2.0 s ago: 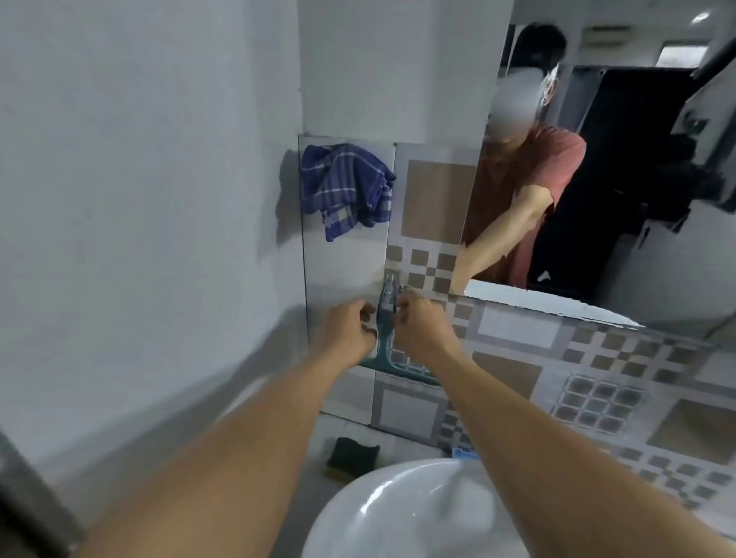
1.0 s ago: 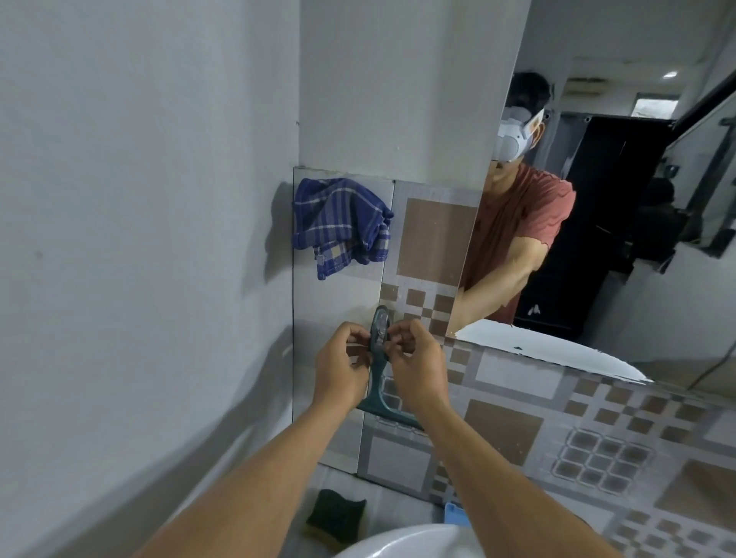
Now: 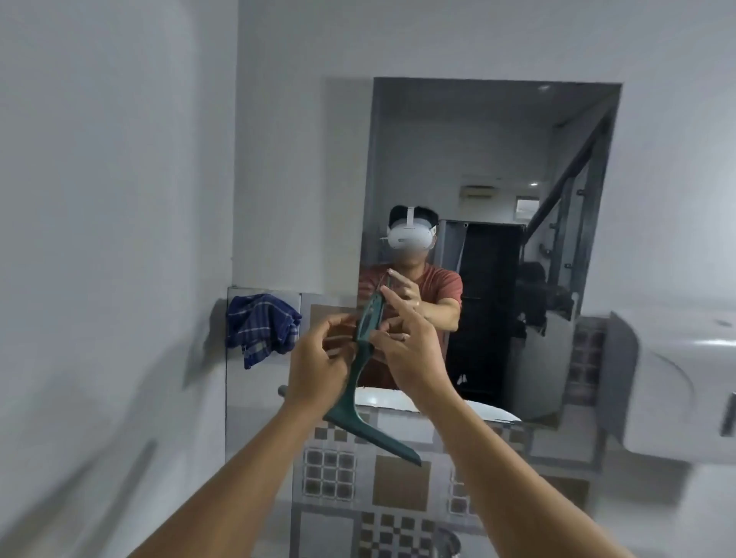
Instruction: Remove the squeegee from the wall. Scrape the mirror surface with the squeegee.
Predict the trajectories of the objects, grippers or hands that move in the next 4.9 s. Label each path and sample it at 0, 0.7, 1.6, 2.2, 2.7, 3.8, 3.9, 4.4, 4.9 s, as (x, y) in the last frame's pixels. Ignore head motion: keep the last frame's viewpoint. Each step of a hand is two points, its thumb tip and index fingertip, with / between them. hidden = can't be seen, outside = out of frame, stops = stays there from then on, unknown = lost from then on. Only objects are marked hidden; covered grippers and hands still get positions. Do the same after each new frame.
teal squeegee: (350, 385) (417, 334) (409, 228) (406, 154) (418, 151) (470, 139) (477, 141) (512, 144) (552, 144)
left hand: (360, 343)/(355, 320) (427, 338)/(444, 303) (419, 289)/(418, 273) (415, 308)/(410, 252) (416, 305)/(419, 246) (411, 312)/(412, 246) (410, 313)/(412, 247) (406, 321)/(409, 254) (397, 318)/(420, 266)
right hand: (368, 333)/(378, 283) (484, 309)/(526, 262) (453, 251)/(450, 223) (437, 169)/(435, 151) (451, 156)/(441, 142) (505, 147)/(496, 130) (511, 149)/(502, 131) (547, 155)/(539, 136) (590, 159)/(584, 141)

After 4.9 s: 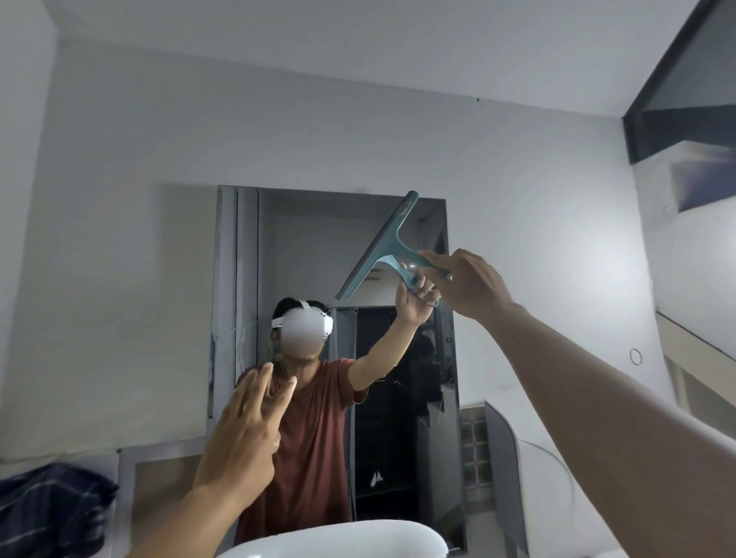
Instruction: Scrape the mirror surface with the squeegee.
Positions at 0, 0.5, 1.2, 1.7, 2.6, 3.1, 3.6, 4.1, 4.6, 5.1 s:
teal squeegee: (398, 250) (415, 264) (404, 309) (368, 329) (288, 340) (307, 352) (323, 345) (374, 347) (406, 354) (433, 376)
left hand: (263, 457)/(287, 384) (265, 460)/(282, 392) (258, 496)/(263, 420) (244, 516)/(255, 435) (244, 514)/(248, 437) (247, 517)/(241, 439) (234, 428)/(238, 375) (242, 402)/(252, 336) (238, 405)/(250, 339) (236, 411)/(249, 344)
right hand: (432, 262)/(424, 245) (441, 288)/(435, 273) (404, 335)/(406, 332) (346, 350)/(373, 343) (280, 377)/(301, 355) (335, 375)/(333, 345) (364, 354)/(350, 333) (414, 357)/(402, 338) (443, 372)/(431, 353) (455, 408)/(447, 398)

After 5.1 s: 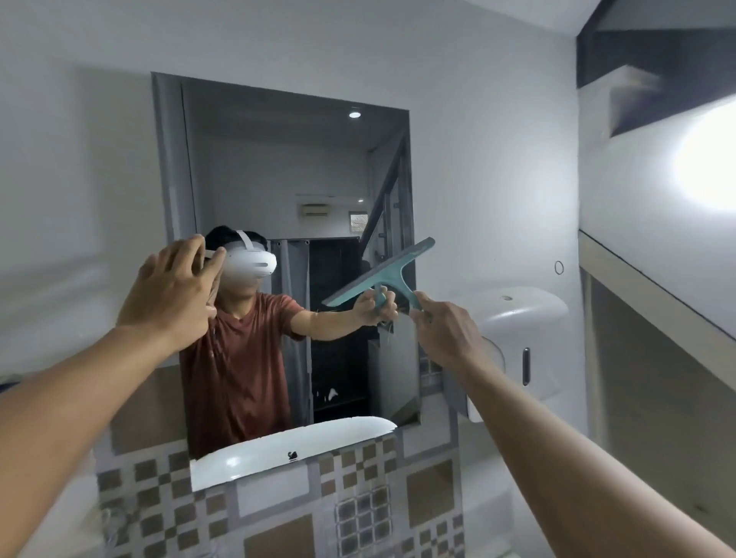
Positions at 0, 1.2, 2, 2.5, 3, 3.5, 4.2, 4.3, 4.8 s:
teal squeegee: (397, 283) (274, 338) (279, 367) (313, 354) (374, 336) (389, 352) (375, 392) (372, 394) (344, 416)
left hand: (207, 323)/(212, 258) (182, 269)/(195, 226) (197, 304)/(196, 249) (214, 341)/(205, 283) (214, 342)/(206, 284) (225, 343)/(229, 287) (219, 349)/(222, 291) (219, 348)/(222, 291) (215, 344)/(220, 290)
right hand: (417, 308)/(409, 301) (254, 373)/(279, 349) (312, 385)/(301, 356) (352, 359)/(336, 336) (406, 356)/(397, 330) (404, 387)/(401, 367) (365, 420)/(374, 413) (358, 421)/(368, 413) (322, 437)/(315, 463)

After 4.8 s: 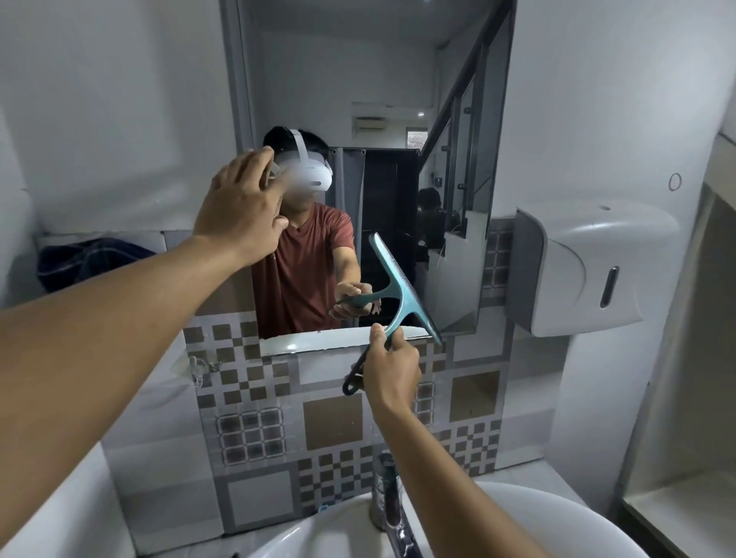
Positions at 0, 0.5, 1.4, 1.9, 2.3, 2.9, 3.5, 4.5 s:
teal squeegee: (404, 308) (372, 299) (349, 306) (417, 298) (449, 313) (404, 337) (312, 369) (342, 404)
left hand: (280, 224)/(285, 166) (264, 213)/(276, 165) (276, 218)/(280, 163) (280, 231)/(285, 170) (279, 230)/(284, 170) (279, 228)/(285, 169) (280, 224)/(285, 166) (348, 404)/(366, 374)
right hand: (380, 324)/(372, 346) (347, 325)/(343, 342) (374, 333)/(373, 304) (439, 332)/(439, 302) (450, 346)/(455, 327) (384, 355)/(371, 371) (296, 404)/(293, 405) (378, 434)/(387, 409)

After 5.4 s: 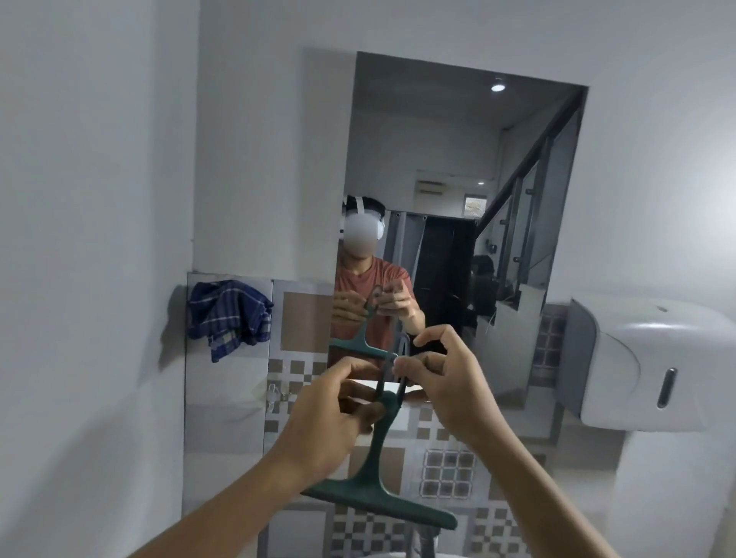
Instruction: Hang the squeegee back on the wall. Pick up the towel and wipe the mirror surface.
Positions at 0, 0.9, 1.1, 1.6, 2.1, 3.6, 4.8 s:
teal squeegee: (373, 463) (236, 460) (243, 435) (262, 418) stops
blue plaid towel: (229, 315) (229, 315) (229, 315) (229, 315) (229, 315) (232, 312) (370, 273)
left hand: (384, 408)/(385, 378) (262, 426)/(268, 397) (264, 417)/(270, 387) (269, 426)/(270, 400) (255, 420)/(257, 398) (223, 292)/(239, 281) (395, 233)/(391, 236)
right hand: (399, 362)/(413, 345) (277, 411)/(274, 396) (277, 402)/(275, 386) (283, 414)/(277, 400) (285, 409)/(279, 389) (250, 297)/(249, 291) (405, 266)/(402, 252)

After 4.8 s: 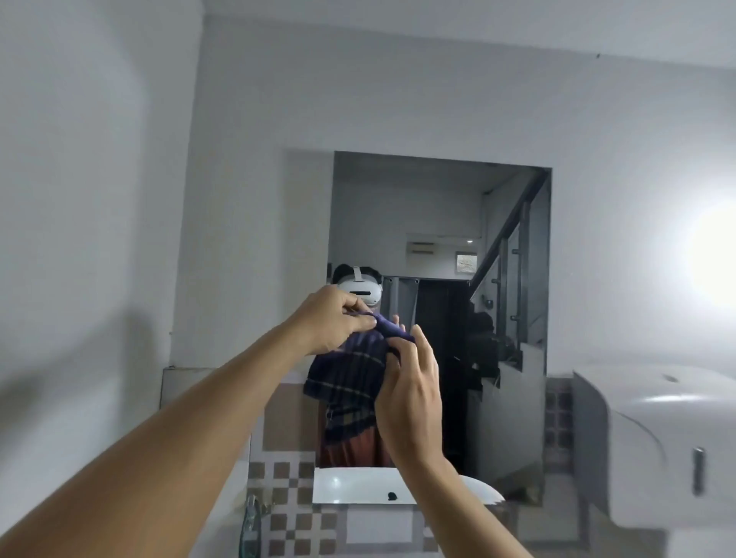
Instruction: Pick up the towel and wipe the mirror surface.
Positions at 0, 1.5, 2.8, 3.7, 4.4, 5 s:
blue plaid towel: (354, 368) (388, 196) (423, 189) (498, 202) (521, 255) (447, 239)
left hand: (379, 321)/(376, 323) (387, 376)/(372, 303) (387, 376)/(371, 302) (380, 325)/(378, 267) (383, 362)/(371, 314) (369, 415)/(370, 353)
right hand: (392, 355)/(388, 339) (375, 195)/(377, 161) (404, 179)/(413, 155) (482, 184)/(497, 158) (510, 239)/(530, 216) (428, 221)/(450, 196)

